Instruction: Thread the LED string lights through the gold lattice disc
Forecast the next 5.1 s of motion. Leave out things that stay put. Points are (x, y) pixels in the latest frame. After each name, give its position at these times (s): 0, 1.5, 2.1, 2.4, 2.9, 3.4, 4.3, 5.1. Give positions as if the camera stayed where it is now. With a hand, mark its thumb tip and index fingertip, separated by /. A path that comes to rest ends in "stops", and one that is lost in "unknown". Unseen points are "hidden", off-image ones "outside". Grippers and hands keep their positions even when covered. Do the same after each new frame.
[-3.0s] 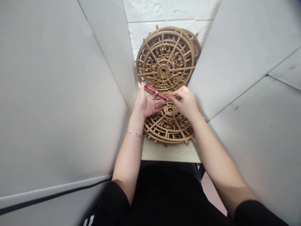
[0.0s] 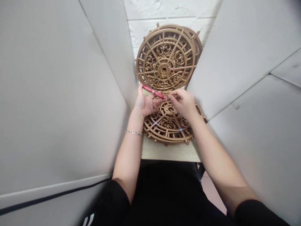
LED string lights with thin yellow wire: (167, 95) (166, 96) (167, 96) (168, 96) (169, 96) (169, 96) (173, 90) (177, 87)
left hand: (141, 84)/(164, 92) (141, 84)/(164, 92) (144, 84)/(166, 93) (145, 84)/(168, 94) (143, 84)/(168, 93) (146, 85)/(170, 95) (151, 82)/(161, 88) (134, 80)/(156, 81)
right hand: (170, 97)/(168, 98) (168, 99)/(168, 101) (169, 99)/(168, 100) (171, 96)/(170, 98) (172, 97)/(171, 99) (170, 97)/(170, 100) (180, 89)/(177, 88) (190, 86)/(185, 80)

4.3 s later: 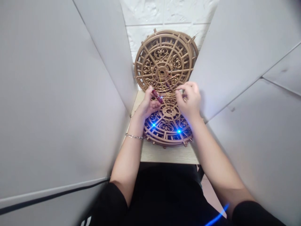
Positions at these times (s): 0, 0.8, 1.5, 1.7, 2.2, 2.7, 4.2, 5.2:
pair of red batteries: (157, 96) (150, 91) (144, 92) (144, 92) (149, 90) (154, 91) (153, 94) (137, 94)
LED string lights with thin yellow wire: (171, 93) (174, 90) (170, 100) (169, 101) (166, 105) (168, 105) (164, 104) (164, 99)
left hand: (149, 86)/(160, 91) (132, 84)/(154, 84) (131, 86)/(147, 89) (130, 86)/(147, 89) (131, 86)/(155, 85) (138, 84)/(156, 86) (141, 85)/(159, 91) (124, 88)/(141, 96)
right hand: (178, 92)/(174, 91) (187, 89)/(182, 83) (176, 103)/(175, 106) (174, 104)/(171, 106) (173, 107)/(166, 109) (172, 109)/(169, 111) (165, 108)/(163, 108) (167, 102)/(166, 104)

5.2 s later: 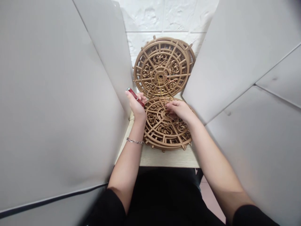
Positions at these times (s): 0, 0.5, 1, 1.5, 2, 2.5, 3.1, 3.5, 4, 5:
pair of red batteries: (136, 98) (152, 109) (156, 114) stops
LED string lights with thin yellow wire: (163, 102) (163, 103) (163, 102) (163, 102) (163, 102) (164, 99) (166, 107) (164, 115) (166, 106) (164, 117)
left hand: (124, 91)/(140, 100) (152, 93)/(156, 96) (159, 95)/(161, 108) (160, 96)/(161, 108) (162, 97)/(161, 108) (159, 98)/(158, 106) (155, 98)/(157, 102) (155, 100)/(156, 103) stops
right hand: (166, 105)/(165, 108) (165, 104)/(163, 107) (165, 103)/(162, 106) (165, 104)/(162, 108) (165, 104)/(162, 108) (169, 100)/(167, 100) (175, 113)/(184, 119) (166, 118)/(167, 121) (169, 106)/(171, 110) (165, 121)/(164, 121)

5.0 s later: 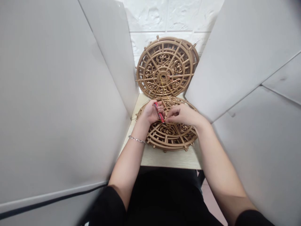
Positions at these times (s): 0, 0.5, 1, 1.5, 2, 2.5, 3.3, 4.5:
LED string lights with thin yellow wire: (166, 117) (166, 110) (166, 116) (166, 116) (164, 118) (165, 118) (167, 108) (168, 109)
right hand: (167, 121)/(166, 121) (204, 81)/(197, 86) (166, 118)/(167, 120) (167, 117)/(169, 118) (163, 121)/(166, 121) (165, 119)/(163, 114) (169, 106)/(175, 113) (186, 91)/(184, 96)

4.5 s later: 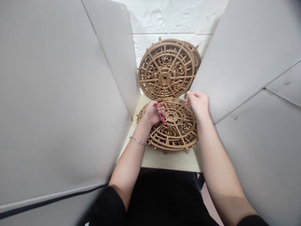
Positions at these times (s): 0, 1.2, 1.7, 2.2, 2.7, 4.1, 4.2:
LED string lights with thin yellow wire: (169, 110) (165, 121) (165, 121) (169, 112) (167, 114) (165, 121) (165, 121)
right hand: (188, 93)/(185, 97) (164, 124)/(164, 125) (164, 126)/(165, 125) (173, 111)/(174, 113) (168, 114)/(172, 118) (163, 125)/(167, 126) (164, 125)/(168, 126)

